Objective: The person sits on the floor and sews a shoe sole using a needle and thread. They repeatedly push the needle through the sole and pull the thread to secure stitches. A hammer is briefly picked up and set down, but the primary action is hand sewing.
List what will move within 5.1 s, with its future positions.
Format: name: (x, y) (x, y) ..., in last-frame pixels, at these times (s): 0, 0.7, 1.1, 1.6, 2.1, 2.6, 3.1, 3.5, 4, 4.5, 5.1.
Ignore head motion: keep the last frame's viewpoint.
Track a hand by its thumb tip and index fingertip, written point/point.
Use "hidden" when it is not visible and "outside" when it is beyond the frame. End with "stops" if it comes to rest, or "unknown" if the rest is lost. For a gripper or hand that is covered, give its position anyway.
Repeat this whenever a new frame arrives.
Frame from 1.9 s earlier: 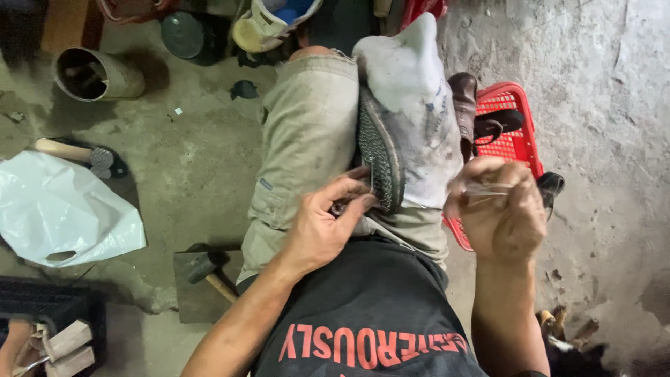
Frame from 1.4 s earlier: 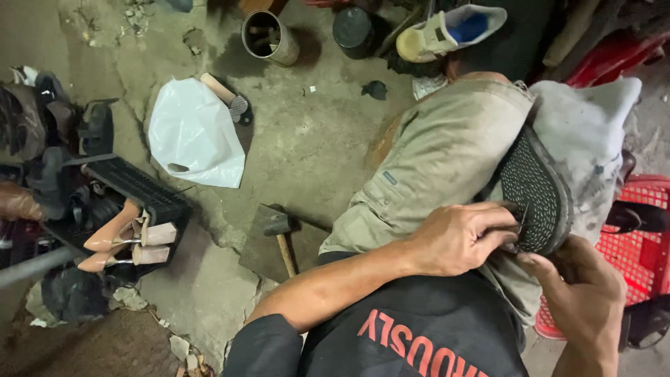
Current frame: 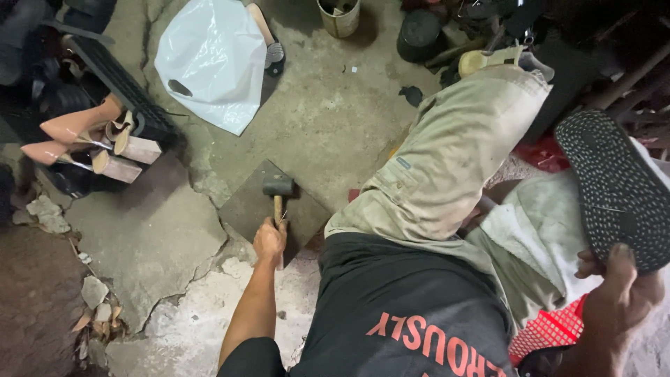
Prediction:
black shoe sole with white dashes: (618, 191) (590, 156) (584, 131) (595, 135) (562, 156) (576, 169) (604, 184) (605, 203) (614, 206) (606, 204) (615, 187)
stitching awl needle: hidden hidden hidden hidden hidden hidden (622, 211) (635, 224) (642, 227) (638, 223) (606, 192)
white sewing thread: hidden hidden hidden hidden hidden hidden hidden (568, 224) (568, 224) (568, 224) (604, 217)
black mallet with wooden handle: (277, 197) (262, 207) (261, 192) (267, 134) (227, 101) (290, 106) stops
square gray metal block: (274, 213) (274, 212) (274, 198) (268, 150) (234, 123) (288, 131) stops
left hand: (282, 223)/(276, 228) (276, 228)/(237, 236) (272, 215)/(242, 217) (246, 154)/(228, 134) (215, 150)/(201, 149) (361, 81)/(360, 55) (592, 219)/(618, 208) (600, 225)/(631, 220) (607, 226)/(644, 223) (600, 222)/(641, 220) (575, 180)/(609, 190)
right hand: (621, 250)/(602, 247) (597, 208)/(573, 218) (595, 182)/(572, 201) (603, 185)/(574, 203) (587, 223)/(567, 212) (603, 215)/(576, 219) (624, 226)/(604, 233) (620, 244)/(607, 254) (627, 248)/(619, 252) (619, 246)/(612, 250) (601, 213)/(620, 215)

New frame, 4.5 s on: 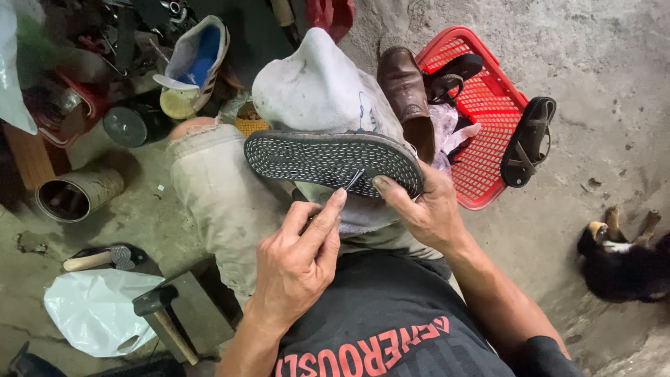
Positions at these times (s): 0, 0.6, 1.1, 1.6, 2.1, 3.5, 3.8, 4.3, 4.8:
black shoe sole with white dashes: (334, 162) (304, 180) (268, 211) (275, 207) (277, 214) (307, 179) stops
stitching awl needle: (351, 182) (300, 202) (268, 215) (241, 226) (217, 236) (298, 227) (288, 246) (305, 221) (287, 266)
white sewing thread: (354, 175) (340, 184) (324, 195) (389, 183) (236, 237) (291, 203) (301, 206) (298, 195) (307, 228)
left hand: (331, 218)/(341, 192) (272, 233)/(294, 210) (244, 239)/(255, 226) (258, 231)/(265, 230) (248, 241)/(218, 251) (293, 215)/(286, 220) (306, 224)/(306, 224) (299, 203)/(295, 195) (312, 248)/(315, 244)
right hand: (381, 180)/(384, 183) (323, 211)/(334, 193) (367, 180)/(382, 186) (329, 254)/(317, 255) (313, 217)/(293, 188) (348, 215)/(357, 201) (349, 214)/(355, 200) (350, 214)/(357, 199) (349, 220)/(355, 204)

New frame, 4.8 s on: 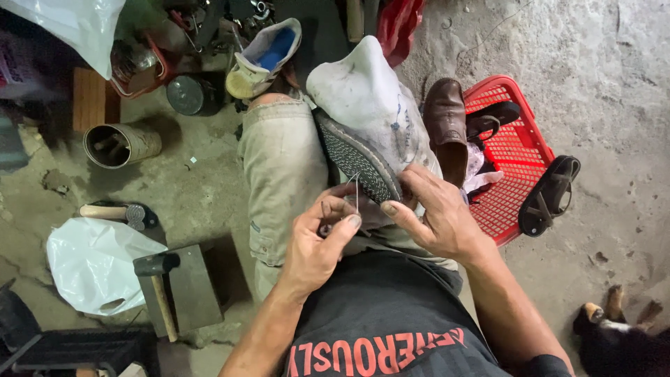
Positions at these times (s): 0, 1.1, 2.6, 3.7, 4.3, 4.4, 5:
black shoe sole with white dashes: (358, 159) (365, 153) (372, 152) (335, 174) (335, 174) (339, 171) (330, 178)
stitching awl needle: (329, 227) (353, 211) (386, 170) hidden (349, 171) (348, 173) (345, 182)
white sewing thread: (357, 196) (366, 167) (366, 167) (367, 167) (356, 168) (356, 169) (360, 178)
left hand: (357, 215)/(358, 215) (360, 207)/(358, 194) (367, 204)/(379, 174) (286, 210)/(310, 181) (312, 191)/(322, 185) (310, 190)/(322, 182) (318, 200)/(304, 198)
right hand: (392, 203)/(398, 192) (406, 188)/(414, 188) (403, 172)/(416, 182) (415, 147)/(429, 146) (377, 183)/(357, 171) (371, 182)/(346, 164) (367, 193)/(357, 166)

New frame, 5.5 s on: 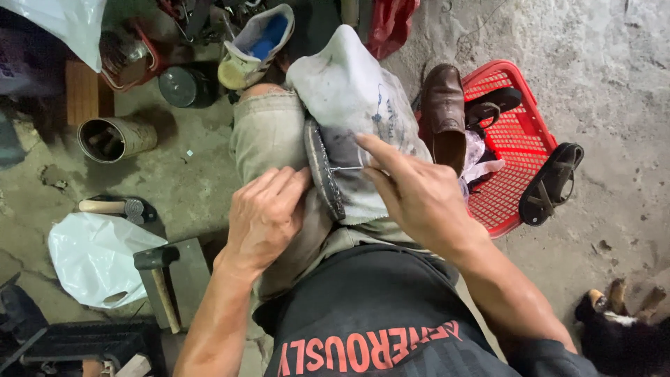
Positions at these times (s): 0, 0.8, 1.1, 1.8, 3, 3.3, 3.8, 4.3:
black shoe sole with white dashes: (323, 170) (323, 170) (323, 170) (335, 157) (344, 150) (358, 144) stops
stitching awl needle: (337, 170) (259, 202) (250, 224) (335, 171) (318, 205) (337, 198) (368, 159) (376, 155)
white sewing thread: (354, 165) (293, 179) (343, 188) hidden (347, 175) (365, 156) stops
left hand: (299, 186)/(307, 184) (289, 212)/(253, 219) (280, 205)/(278, 222) (327, 173)/(326, 165) (340, 192)/(345, 190) (345, 193)/(347, 180) (352, 196)/(363, 172) (358, 188)/(375, 164)
right hand: (369, 174)/(354, 142) (367, 195)/(351, 194) (411, 237)/(395, 240) (363, 201)/(374, 180) (376, 195)/(385, 176) (415, 167)/(417, 170) (394, 157)/(400, 154) (393, 156)/(399, 153)

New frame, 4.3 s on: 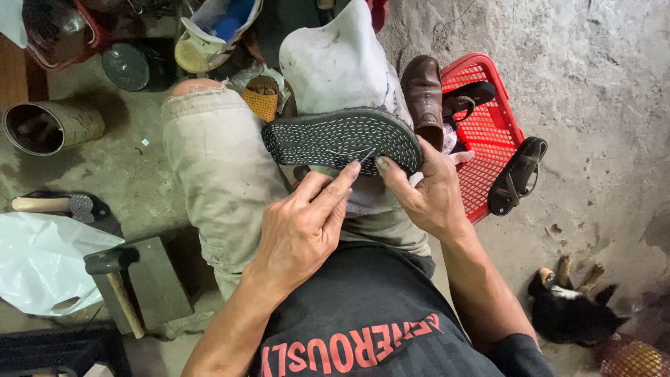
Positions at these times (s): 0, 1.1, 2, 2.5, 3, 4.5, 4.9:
black shoe sole with white dashes: (343, 141) (300, 162) (300, 162) (300, 162) (300, 162) (300, 162) (314, 151)
stitching awl needle: (363, 159) (320, 163) (252, 183) (215, 194) (220, 218) (288, 208) (301, 204)
white sewing thread: (345, 153) (331, 162) (285, 174) (259, 181) (332, 195) (430, 171) (317, 179)
left hand: (344, 194)/(362, 168) (257, 200)/(280, 167) (271, 177)/(284, 172) (254, 203)/(209, 208) (255, 204)/(254, 213) (309, 196)/(314, 192) (313, 186)/(320, 185)
right hand: (379, 157)/(386, 154) (328, 200)/(345, 164) (338, 170)/(316, 155) (337, 172)/(322, 144) (396, 243)/(378, 233) (481, 154)/(459, 163) (344, 195)/(354, 176)

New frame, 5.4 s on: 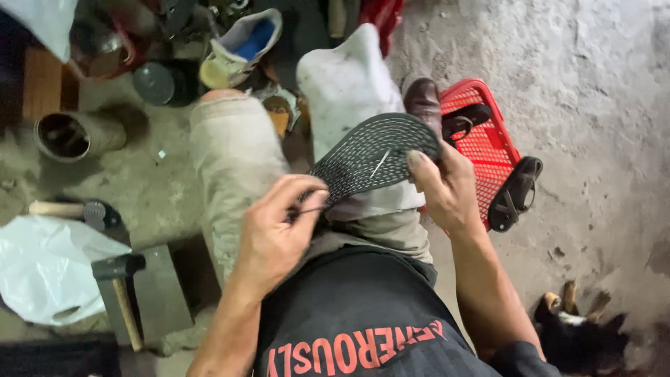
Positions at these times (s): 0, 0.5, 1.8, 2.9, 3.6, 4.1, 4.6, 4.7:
black shoe sole with white dashes: (372, 157) (359, 159) (394, 172) (418, 155) (416, 156) (415, 160) (414, 165) (412, 169)
stitching awl needle: (307, 210) (305, 183) (336, 196) (359, 161) (359, 159) (355, 158) stops
left hand: (323, 194)/(327, 187) (310, 192)/(311, 164) (365, 196)/(346, 188) (340, 190)/(353, 170) (340, 192)/(353, 170) (338, 191)/(349, 169) (333, 187)/(349, 165) (330, 187)/(350, 163)
right hand: (411, 154)/(409, 166) (397, 150)/(392, 153) (362, 228)/(370, 182) (410, 167)/(425, 145) (410, 168)/(422, 149) (399, 167)/(412, 149) (399, 183)/(399, 172) (398, 188)/(396, 179)

